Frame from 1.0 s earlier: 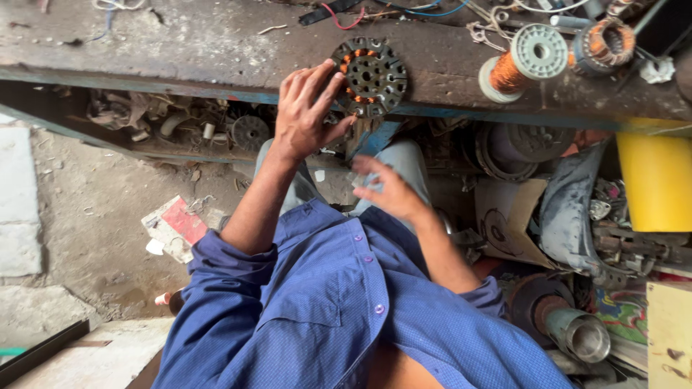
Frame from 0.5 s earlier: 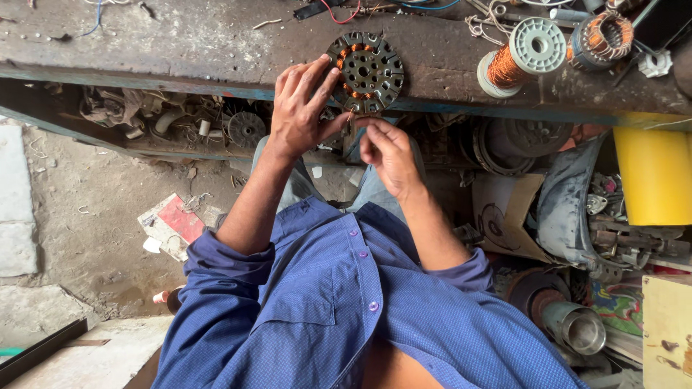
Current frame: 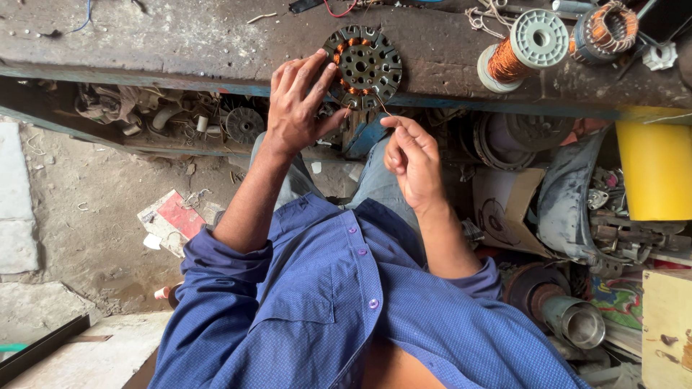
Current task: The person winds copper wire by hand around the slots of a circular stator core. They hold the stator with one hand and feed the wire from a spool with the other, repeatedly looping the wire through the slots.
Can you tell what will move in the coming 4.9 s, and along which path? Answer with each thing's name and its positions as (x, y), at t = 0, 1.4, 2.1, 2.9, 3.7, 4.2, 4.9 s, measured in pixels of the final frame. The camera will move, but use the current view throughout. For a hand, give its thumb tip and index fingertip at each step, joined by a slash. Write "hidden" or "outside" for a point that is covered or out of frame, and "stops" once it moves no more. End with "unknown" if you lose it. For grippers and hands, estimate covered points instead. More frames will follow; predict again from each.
thin copper wire strand: (383, 107) (405, 104) (360, 129) (375, 95) (356, 115) stops
left hand: (348, 110)/(333, 63) (350, 109)/(335, 60) (349, 109)/(334, 62) (347, 108)/(331, 57) (334, 108)/(319, 59) (337, 113)/(318, 62) (347, 112)/(330, 62)
right hand: (399, 129)/(383, 125) (437, 125)/(421, 117) (366, 165)/(357, 162) (389, 119)/(379, 111) (377, 143)/(365, 138) (348, 165)/(335, 160) (365, 129)/(362, 112)

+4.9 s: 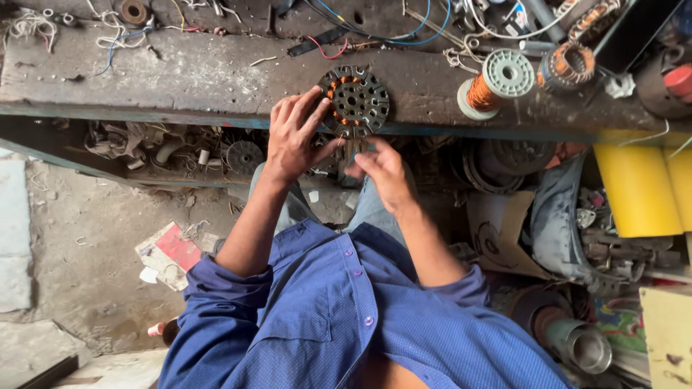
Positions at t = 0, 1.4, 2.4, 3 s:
thin copper wire strand: (355, 142) (364, 152) (364, 137) (365, 141)
right hand: (360, 157)/(357, 141) (375, 193)/(363, 189) (374, 148)/(362, 144) (383, 158)/(369, 152)

